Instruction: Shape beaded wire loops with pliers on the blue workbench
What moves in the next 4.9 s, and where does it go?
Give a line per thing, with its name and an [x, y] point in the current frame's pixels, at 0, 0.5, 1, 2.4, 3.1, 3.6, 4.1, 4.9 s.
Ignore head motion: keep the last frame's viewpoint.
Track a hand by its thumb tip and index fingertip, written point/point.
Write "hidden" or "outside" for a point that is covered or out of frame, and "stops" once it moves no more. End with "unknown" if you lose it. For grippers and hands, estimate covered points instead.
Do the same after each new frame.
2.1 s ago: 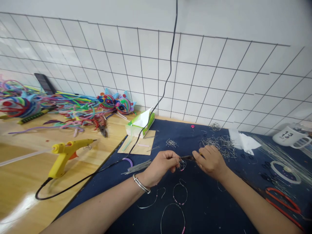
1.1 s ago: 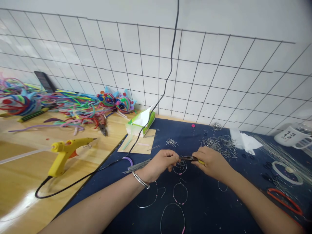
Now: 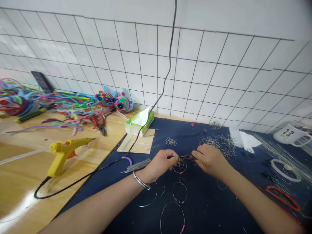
small beaded wire loop: [180, 166] [182, 165] [184, 168] [182, 171] [180, 157] [180, 160] [180, 161] [180, 163]
left hand: [179, 159]/[179, 162] [179, 159]/[180, 161] [183, 161]/[182, 164] [183, 164]/[182, 165] [177, 151]/[177, 153] [179, 153]/[178, 155] [179, 154]/[178, 156] [181, 159]/[179, 162]
right hand: [196, 158]/[194, 156] [193, 158]/[193, 155] [187, 163]/[187, 160] [187, 163]/[186, 164] [185, 164]/[186, 158] [188, 161]/[187, 158] stops

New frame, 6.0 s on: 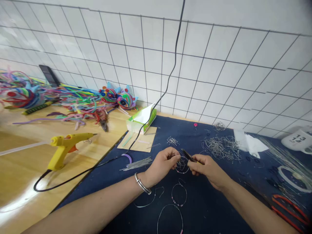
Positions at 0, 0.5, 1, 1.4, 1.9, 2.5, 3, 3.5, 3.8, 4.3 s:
left hand: [180, 156]/[179, 159] [183, 160]/[182, 164] [184, 162]/[184, 165] [180, 157]/[180, 161] [181, 158]/[180, 161] [181, 157]/[180, 161] [178, 154]/[178, 159] [181, 157]/[181, 159] [181, 155]/[181, 160] [178, 152]/[176, 159]
right hand: [190, 164]/[190, 167] [191, 161]/[192, 166] [188, 166]/[191, 170] [193, 164]/[193, 165] [194, 165]/[194, 165] [195, 162]/[196, 161] stops

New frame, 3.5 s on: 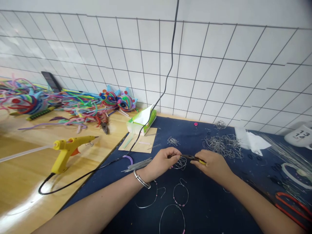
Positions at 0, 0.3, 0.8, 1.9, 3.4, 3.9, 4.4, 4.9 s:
small beaded wire loop: [179, 162] [180, 163] [177, 164] [177, 167] [177, 166] [177, 168] [178, 168] [182, 169]
left hand: [181, 156]/[181, 158] [180, 154]/[181, 159] [178, 152]/[176, 158] [177, 156]/[178, 159] [176, 159]/[181, 158] [176, 160]/[181, 160] [176, 157]/[180, 160] [181, 163]/[185, 162]
right hand: [193, 162]/[197, 161] [193, 161]/[196, 161] [193, 162]/[195, 161] [193, 165]/[196, 164] [195, 165]/[197, 164] [195, 167]/[198, 168] [196, 166]/[199, 166] [190, 171]/[191, 169]

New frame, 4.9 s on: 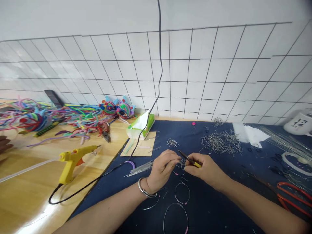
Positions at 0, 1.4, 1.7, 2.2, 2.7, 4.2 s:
yellow-handled pliers: [190, 160] [201, 166] [198, 165] [199, 166] [199, 166] [192, 142]
small beaded wire loop: [178, 167] [183, 164] [181, 162] [182, 161] [183, 161] [183, 139]
left hand: [177, 162]/[181, 160] [183, 165]/[186, 163] [181, 164]/[185, 161] [181, 164]/[185, 163] [182, 165]/[185, 165] [183, 136]/[183, 135]
right hand: [186, 168]/[188, 167] [200, 169]/[198, 166] [200, 167]/[200, 165] [200, 167]/[201, 166] [201, 167]/[202, 167] [191, 143]/[193, 146]

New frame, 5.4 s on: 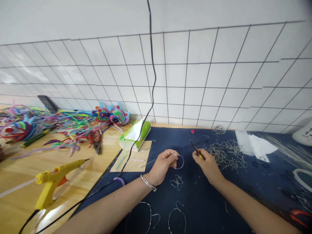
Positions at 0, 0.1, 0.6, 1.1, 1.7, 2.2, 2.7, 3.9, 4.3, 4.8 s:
yellow-handled pliers: [197, 151] [194, 153] [191, 157] [196, 153] [193, 153] [193, 154] [191, 156] [188, 161] [191, 154] [191, 160]
small beaded wire loop: [177, 162] [181, 168] [185, 173] [188, 167] [184, 168] [184, 168] [182, 170] [182, 172] [178, 162] [178, 163]
left hand: [177, 153]/[178, 156] [182, 159]/[182, 163] [185, 166]/[187, 169] [183, 158]/[185, 162] [181, 156]/[182, 160] [182, 157]/[184, 159] [184, 160]/[183, 163] [183, 158]/[183, 166] [176, 152]/[177, 156] [177, 153]/[178, 157]
right hand: [195, 155]/[193, 155] [192, 158]/[191, 158] [188, 161]/[188, 163] [193, 155]/[191, 157] [190, 157]/[189, 159] [190, 157]/[188, 159] [189, 159]/[187, 161] [187, 166]/[187, 168] [192, 155]/[190, 161] [193, 159]/[193, 168]

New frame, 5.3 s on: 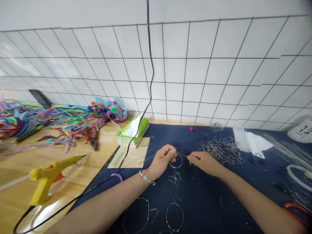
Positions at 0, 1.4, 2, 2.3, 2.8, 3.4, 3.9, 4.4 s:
yellow-handled pliers: [189, 157] [184, 164] [177, 168] [178, 167] [182, 160] [184, 159] [179, 164] [182, 164]
small beaded wire loop: [176, 161] [172, 153] [171, 148] [172, 151] [172, 151] [175, 155] [171, 151] [172, 155]
left hand: [175, 150]/[177, 154] [172, 147]/[172, 147] [169, 144]/[169, 144] [172, 145]/[172, 146] [171, 144]/[171, 144] [173, 148]/[172, 148] [170, 146]/[169, 145] [172, 147]/[173, 146]
right hand: [190, 158]/[191, 165] [182, 168]/[182, 167] [179, 172]/[179, 171] [181, 169]/[180, 169] [183, 163]/[181, 160] [181, 163]/[182, 157] [182, 171]/[180, 165] [184, 168]/[181, 165]

